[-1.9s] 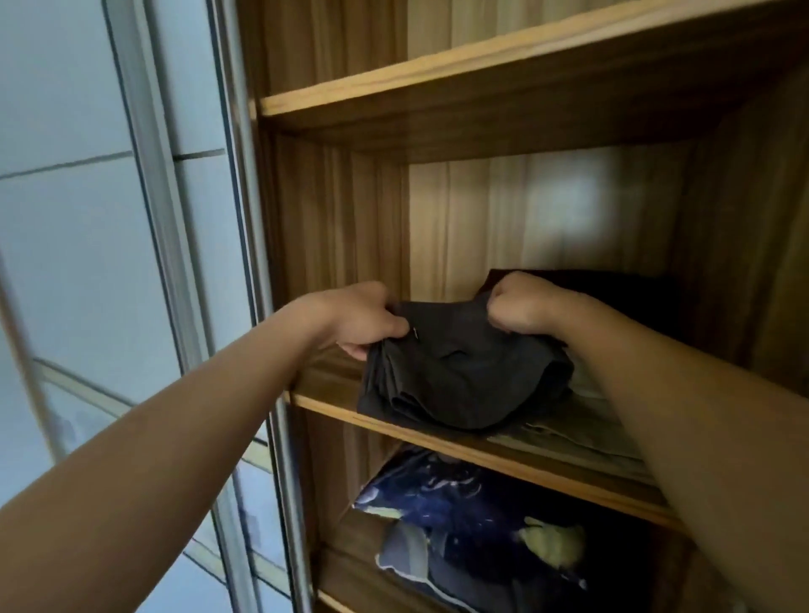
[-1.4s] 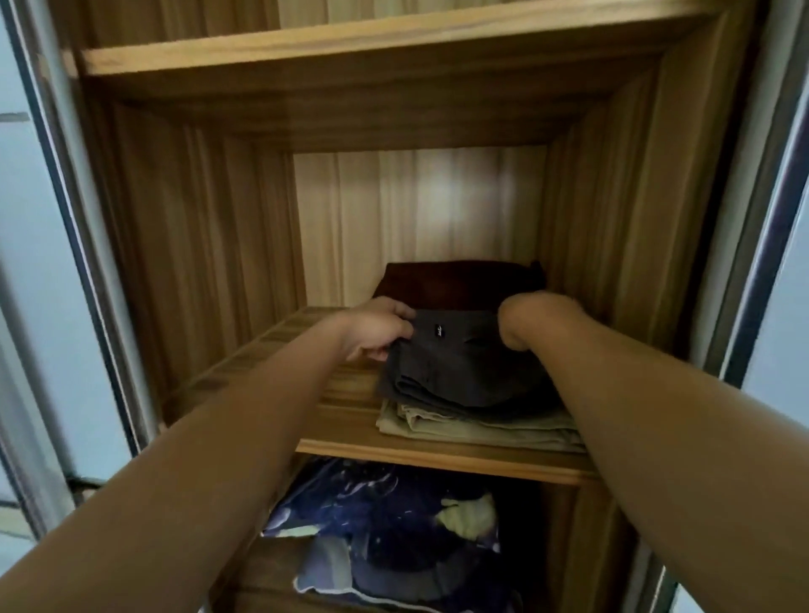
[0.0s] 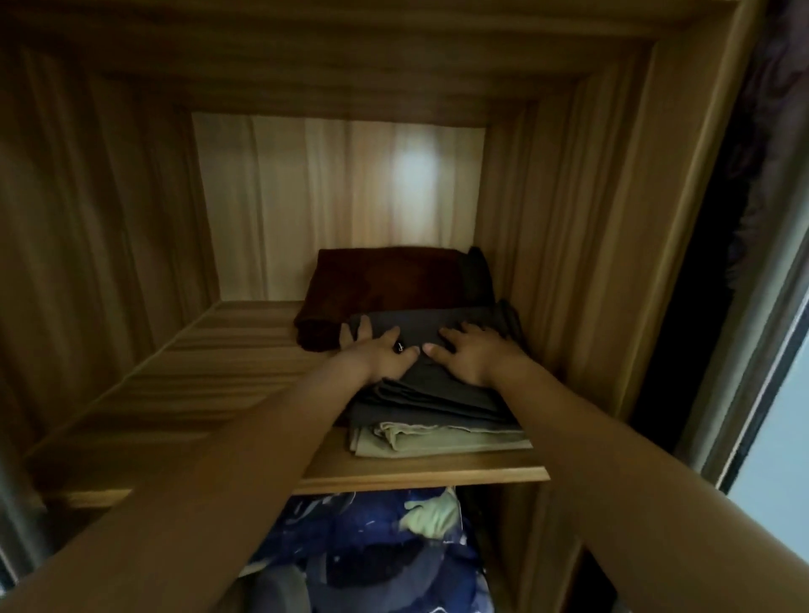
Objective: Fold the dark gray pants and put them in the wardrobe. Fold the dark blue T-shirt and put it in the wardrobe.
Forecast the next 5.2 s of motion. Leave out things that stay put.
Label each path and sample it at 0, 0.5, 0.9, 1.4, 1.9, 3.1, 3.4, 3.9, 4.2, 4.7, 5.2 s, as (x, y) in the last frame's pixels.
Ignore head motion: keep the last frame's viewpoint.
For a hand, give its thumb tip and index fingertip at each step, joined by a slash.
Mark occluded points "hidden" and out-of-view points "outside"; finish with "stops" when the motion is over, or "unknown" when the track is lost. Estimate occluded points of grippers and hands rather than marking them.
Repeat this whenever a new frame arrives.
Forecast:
dark gray pants: (430, 364) (435, 359) (437, 355) (446, 350) (446, 350) hidden hidden hidden hidden hidden hidden
left hand: (420, 349)/(393, 329) (438, 376)/(414, 350) (422, 405)/(390, 362) outside/(421, 582) outside outside outside unknown
right hand: (423, 344)/(443, 328) (444, 369)/(460, 348) (455, 412)/(465, 376) outside/(538, 589) outside outside unknown

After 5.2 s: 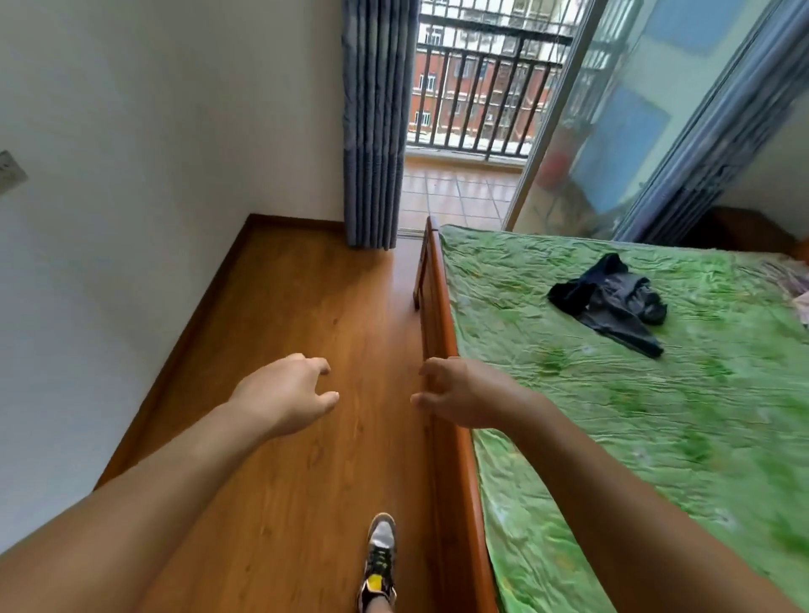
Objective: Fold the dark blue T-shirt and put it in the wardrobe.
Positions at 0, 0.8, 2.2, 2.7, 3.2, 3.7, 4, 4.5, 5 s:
dark blue and gray T-shirt: (613, 303) (613, 303) (613, 303) (613, 303) (613, 303) (613, 303) (613, 303) (612, 300) (634, 272)
left hand: (343, 389)/(333, 362) (387, 148)/(387, 141) (485, 105)/(490, 106) (537, 135)/(547, 141) (580, 177)/(588, 186) (624, 208)/(626, 218) (643, 240)/(642, 248) (643, 273)/(639, 278) (688, 231)/(679, 231)
right hand: (410, 393)/(419, 367) (414, 158)/(424, 160) (494, 111)/(504, 118) (539, 144)/(549, 156) (578, 181)/(583, 196) (611, 209)/(611, 222) (623, 236)/(622, 245) (606, 252)/(608, 258) (648, 236)/(642, 245)

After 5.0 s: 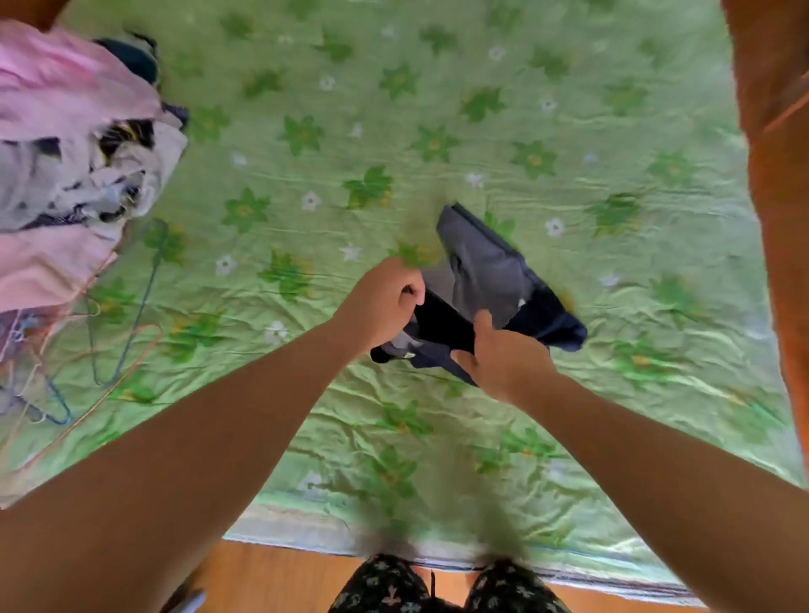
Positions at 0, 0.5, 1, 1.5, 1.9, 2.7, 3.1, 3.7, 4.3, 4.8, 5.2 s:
dark blue and gray T-shirt: (480, 297) (494, 290) (511, 198) (563, 219) (568, 223) (558, 163) (559, 128) (554, 140) (548, 130) (509, 185) (495, 177)
left hand: (398, 293)/(413, 305) outside outside unknown
right hand: (454, 346)/(480, 320) (605, 106)/(595, 164) unknown

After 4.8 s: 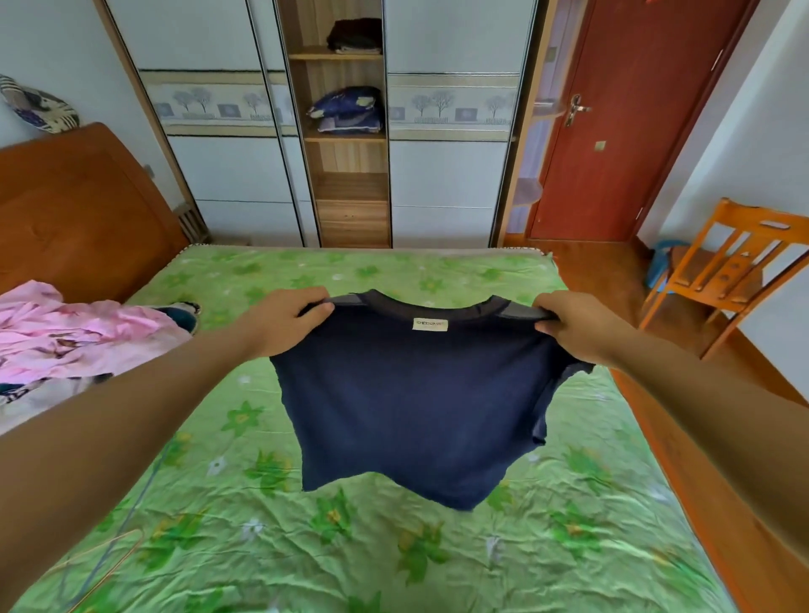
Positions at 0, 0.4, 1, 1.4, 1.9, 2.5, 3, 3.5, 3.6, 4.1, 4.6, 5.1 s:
dark blue and gray T-shirt: (417, 394) (414, 372) (434, 258) (418, 415) (416, 507) (418, 505) (417, 522) (415, 521) (414, 521) (414, 518) (414, 513) (415, 500)
left hand: (329, 303)/(323, 319) (344, 269)/(339, 278) (345, 198)/(338, 204) (349, 472)/(348, 465) outside outside/(344, 607) (334, 548)/(330, 550) (333, 528)/(329, 525) (326, 530)/(325, 531) (332, 516)/(328, 523) (343, 469)/(338, 462) (338, 429)/(340, 421)
right hand: (539, 321)/(545, 327) (538, 286)/(517, 286) (533, 206)/(545, 197) (520, 453)/(499, 441) outside (490, 593)/(496, 587) (503, 552)/(504, 558) (492, 521)/(497, 533) (496, 514)/(507, 535) (491, 508)/(496, 519) (492, 463)/(490, 465) (486, 433)/(482, 425)

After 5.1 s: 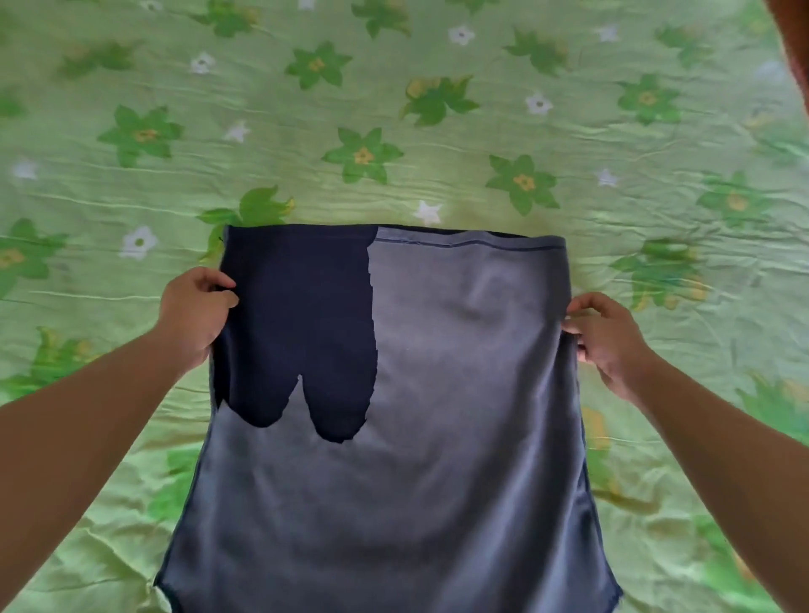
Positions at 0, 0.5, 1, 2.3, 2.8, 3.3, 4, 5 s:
dark blue and gray T-shirt: (394, 468) (393, 465) (391, 469) (398, 491) (393, 455) (397, 435) (396, 598) (395, 485)
left hand: (234, 298)/(234, 284) (226, 269)/(234, 249) (358, 242)/(373, 234) outside (250, 446)/(239, 400) (193, 603)/(234, 552) (241, 593)/(226, 525) (267, 348)/(258, 322)
right hand: (566, 332)/(567, 317) (582, 292)/(560, 283) (576, 274)/(556, 257) outside (495, 473)/(522, 436) (525, 596)/(494, 555) (529, 588)/(539, 543) (515, 356)/(528, 331)

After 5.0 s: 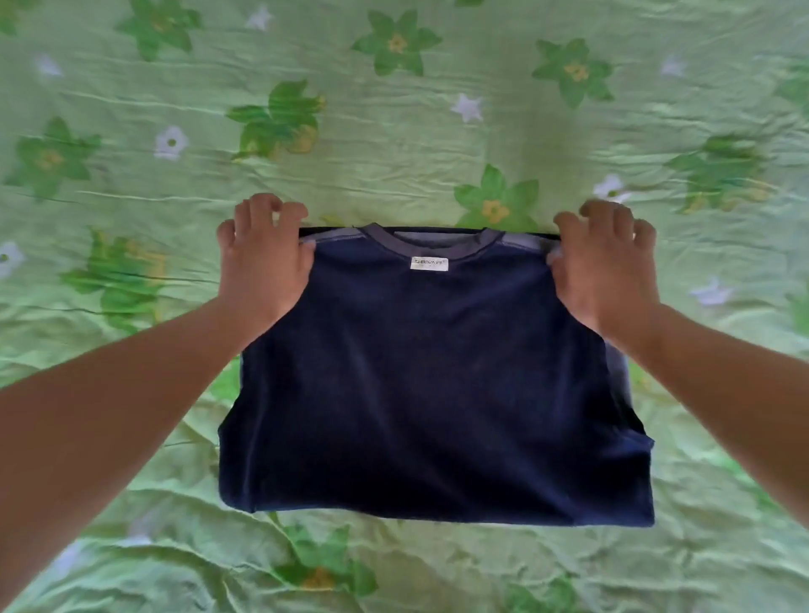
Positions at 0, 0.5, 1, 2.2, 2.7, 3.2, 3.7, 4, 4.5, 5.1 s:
dark blue and gray T-shirt: (432, 377) (432, 374) (433, 375) (429, 383) (426, 387) (397, 415) (482, 408) (524, 386) (541, 371) (530, 383)
left hand: (307, 248)/(296, 222) (365, 332)/(356, 285) (292, 459)/(268, 412) (353, 394)/(340, 338) (321, 353)/(296, 307) (260, 452)/(244, 419) (406, 501)/(385, 514) (612, 520)/(606, 504) (653, 491)/(630, 446) (427, 459)/(414, 439)
right hand: (555, 259)/(572, 232) (474, 333)/(492, 283) (535, 454)/(558, 402) (489, 397)/(511, 340) (411, 303)/(423, 247) (288, 281)/(251, 264) (450, 259)/(417, 235) (618, 262)/(577, 239) (629, 279)/(598, 276) (636, 303)/(635, 297)

